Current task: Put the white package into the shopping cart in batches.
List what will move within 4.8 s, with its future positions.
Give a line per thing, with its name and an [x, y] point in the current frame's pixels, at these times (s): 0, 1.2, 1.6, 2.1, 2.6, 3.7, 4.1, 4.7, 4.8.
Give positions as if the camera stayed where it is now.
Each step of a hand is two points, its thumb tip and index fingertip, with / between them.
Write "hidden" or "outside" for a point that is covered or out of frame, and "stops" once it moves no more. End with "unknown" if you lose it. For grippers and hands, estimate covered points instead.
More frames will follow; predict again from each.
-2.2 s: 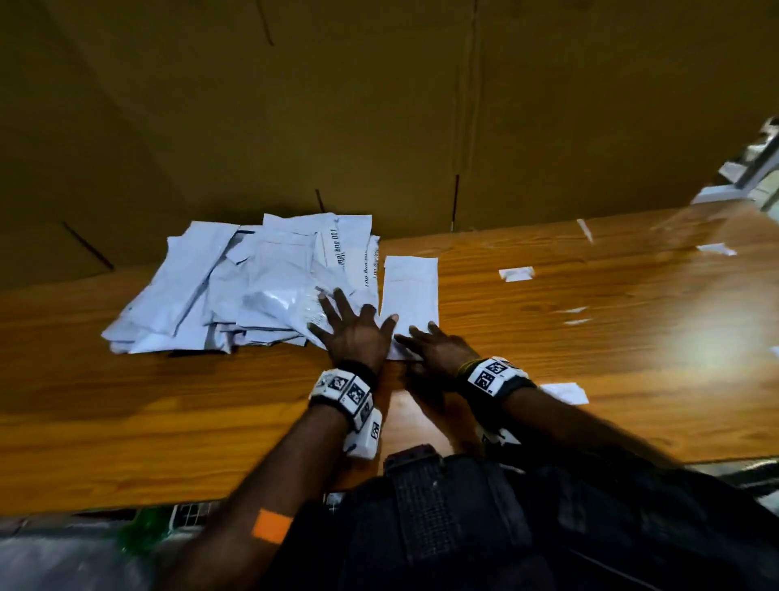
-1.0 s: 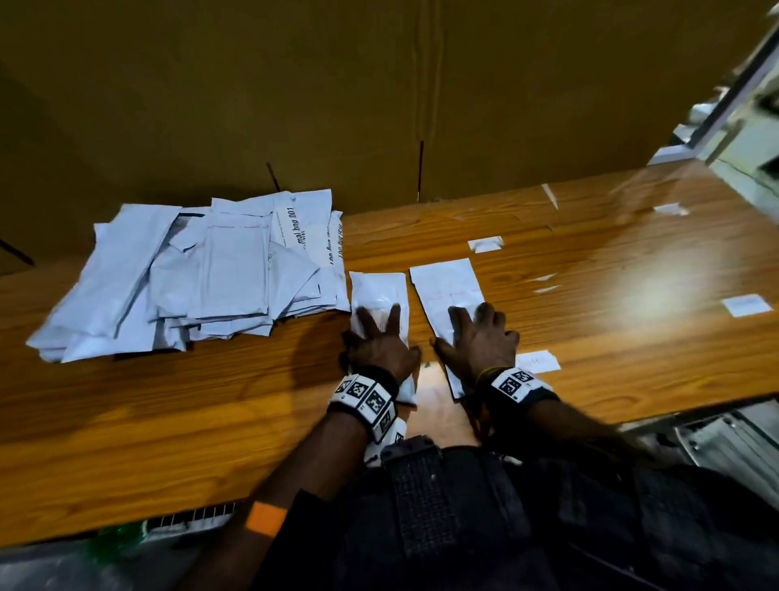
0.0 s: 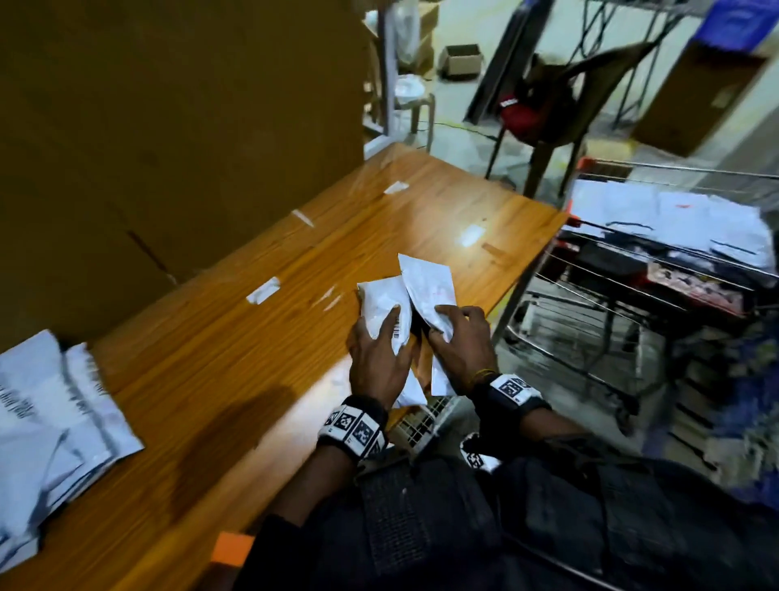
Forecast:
white package with printed label: [389, 335] [679, 276] [720, 229] [728, 210] [725, 215] [721, 224] stops
plain flat white package: [433, 314] [747, 295] [778, 251] outside [768, 231] [769, 237] [769, 237] [769, 237] hidden
left hand: [406, 341]/[397, 306] [696, 288]/[698, 256] [737, 237]/[737, 211] [742, 218]/[745, 197] [747, 241]/[741, 213] [698, 266]/[692, 261] [627, 297]/[625, 282] [475, 318]/[471, 303] [447, 331]/[442, 316]
right hand: [433, 330]/[440, 308] [733, 305]/[741, 295] [766, 263]/[776, 253] [776, 237]/outside [742, 239]/[751, 231] [737, 267]/[733, 264] [663, 291]/[655, 287] [501, 302]/[495, 296] [466, 314]/[462, 307]

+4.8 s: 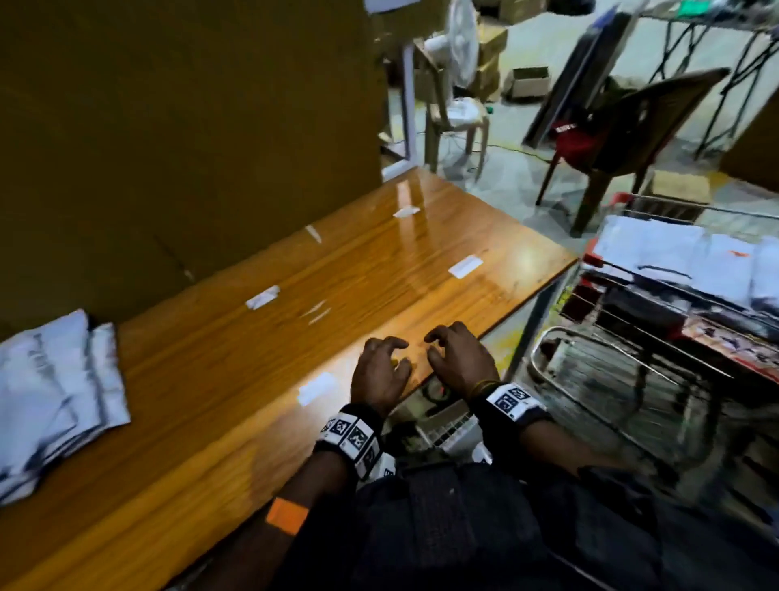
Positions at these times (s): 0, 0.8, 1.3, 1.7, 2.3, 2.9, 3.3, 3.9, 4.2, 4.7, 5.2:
white package with creased edges: hidden outside outside outside outside outside outside outside outside [214, 368] [382, 340]
white package with yellow sticker: hidden [16, 422] [16, 422] [16, 422] outside [9, 419] [2, 423] [28, 396] [124, 356] [293, 351] [441, 339]
left hand: [407, 361]/[407, 345] [139, 428]/[113, 405] outside outside outside outside outside outside [64, 391]/[8, 371] [250, 373]/[234, 339] [405, 354]/[395, 322]
right hand: [427, 347]/[427, 339] [184, 437]/[181, 411] [104, 446]/[94, 417] [62, 447]/[50, 414] outside [36, 415]/[53, 387] outside [31, 416]/[30, 369] [119, 375]/[139, 334] [288, 370]/[309, 335] [430, 349]/[459, 323]

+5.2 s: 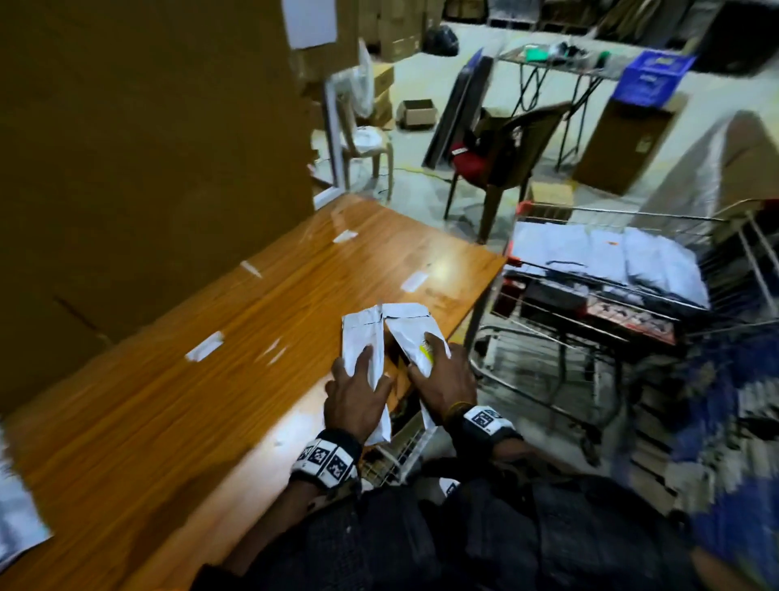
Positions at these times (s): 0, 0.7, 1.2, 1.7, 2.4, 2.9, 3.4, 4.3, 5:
white package with creased edges: [365, 363] [543, 334] [557, 286] [546, 230] [528, 242] [531, 237] [530, 242] [530, 242] hidden
white package with yellow sticker: [420, 351] [612, 335] [622, 297] [594, 241] [562, 244] [565, 240] [568, 244] [568, 244] hidden
left hand: [387, 373]/[369, 343] [564, 347]/[548, 318] [578, 294]/[563, 272] [566, 235]/[556, 221] [544, 247]/[538, 237] [549, 237]/[542, 229] [552, 255]/[549, 249] [432, 343]/[428, 332] [159, 461]/[128, 442]
right hand: [411, 363]/[430, 333] [599, 343]/[624, 324] [611, 298]/[635, 283] [585, 241]/[604, 233] [555, 245]/[561, 237] [559, 243]/[564, 234] [567, 254]/[569, 246] [458, 339]/[452, 322] [215, 444]/[206, 419]

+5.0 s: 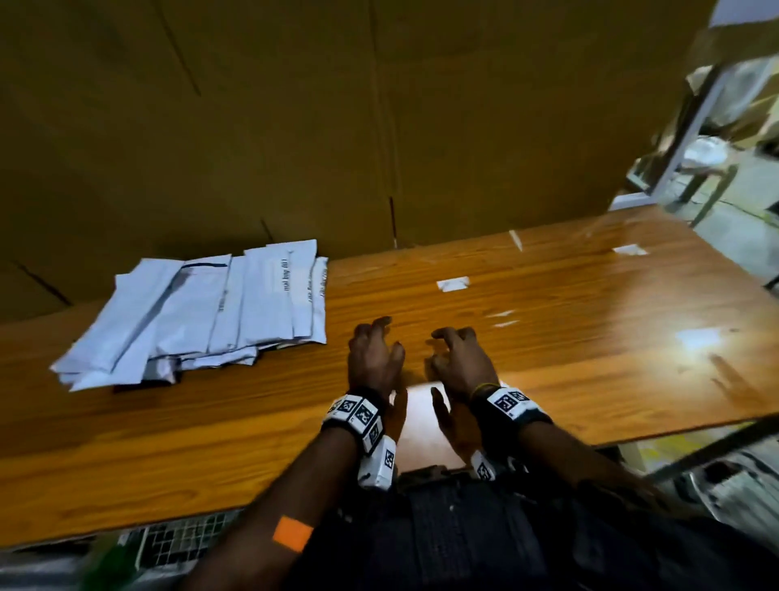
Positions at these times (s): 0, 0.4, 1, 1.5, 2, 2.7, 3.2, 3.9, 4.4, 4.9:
white package marked mal bng 001: [290, 288] [290, 288] [290, 290] [290, 300] [289, 313] [308, 321] [312, 329] [316, 328] [433, 346] [702, 456]
white package with barcode: [319, 299] [319, 299] [313, 290] [328, 312] [346, 319] [360, 337] [360, 348] [368, 352] [496, 374] outside
left hand: [396, 343]/[385, 317] [305, 307]/[277, 281] [285, 307]/[263, 277] [297, 313]/[281, 300] [298, 319]/[282, 291] [321, 338]/[311, 304] [331, 342]/[316, 307] [334, 338]/[325, 308] [447, 372]/[445, 332] [720, 496]/[736, 446]
right hand: [432, 357]/[433, 335] [335, 337]/[342, 316] [313, 328]/[310, 303] [314, 321]/[335, 294] [319, 340]/[338, 316] [337, 361]/[360, 330] [338, 369]/[366, 340] [365, 372]/[377, 346] [484, 386]/[505, 363] outside

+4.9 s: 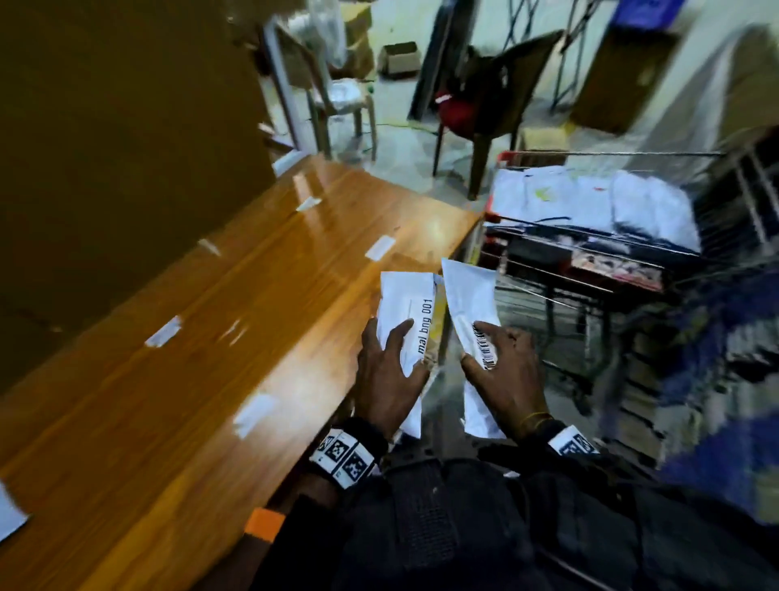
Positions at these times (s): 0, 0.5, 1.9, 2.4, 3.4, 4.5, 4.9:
white package marked mal bng 001: [405, 341] [541, 305] [615, 183] [606, 188] [621, 173] hidden hidden
white package with barcode: [476, 341] [621, 331] [697, 188] [689, 181] [696, 182] hidden hidden
left hand: [424, 362]/[413, 320] [548, 327]/[549, 287] [627, 200]/[613, 182] [617, 202]/[607, 187] [628, 200]/[615, 196] [506, 394]/[493, 384] [421, 437]/[410, 431]
right hand: [466, 358]/[478, 326] [596, 342]/[616, 318] [673, 206]/[685, 198] [665, 196]/[681, 187] [640, 192]/[636, 190] [514, 370]/[498, 369] [421, 412]/[404, 416]

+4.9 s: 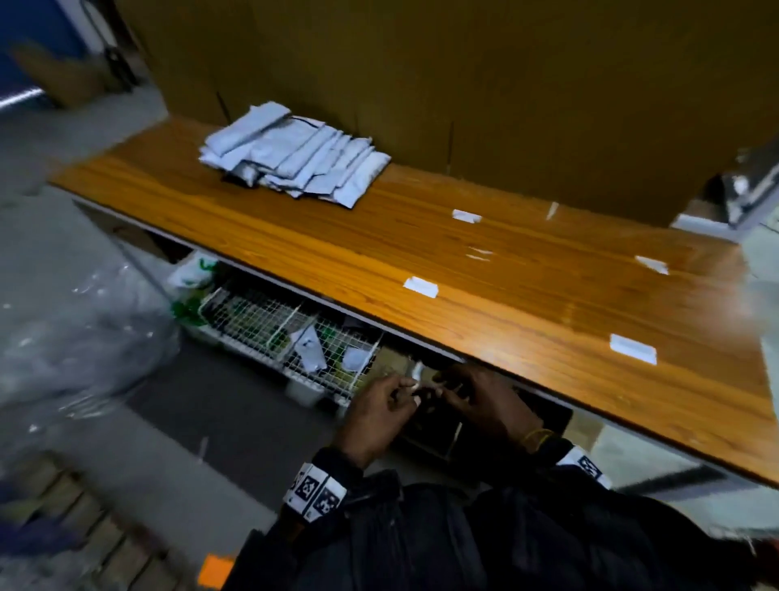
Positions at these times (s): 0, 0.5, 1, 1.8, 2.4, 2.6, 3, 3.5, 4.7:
long plain white package: [247, 127] [247, 127] [247, 127] [247, 127] [247, 127] [246, 127] [258, 134] [263, 141] [277, 172]
white package with black stripe: [282, 141] [282, 141] [282, 141] [282, 141] [282, 141] [284, 142] [300, 147] [312, 151] [316, 186]
left hand: [419, 395]/[422, 385] [395, 326]/[390, 316] [353, 273]/[349, 266] [249, 195]/[241, 182] [243, 147]/[237, 132] [243, 146]/[237, 125] [254, 138]/[251, 119] [259, 139]/[254, 122] [267, 171]/[273, 153]
right hand: [438, 390]/[433, 379] [417, 312]/[407, 303] [370, 268]/[364, 258] [264, 173]/[264, 163] [250, 147]/[258, 139] [248, 147]/[259, 138] [266, 154]/[277, 144] [280, 154]/[298, 137] [292, 177]/[312, 167]

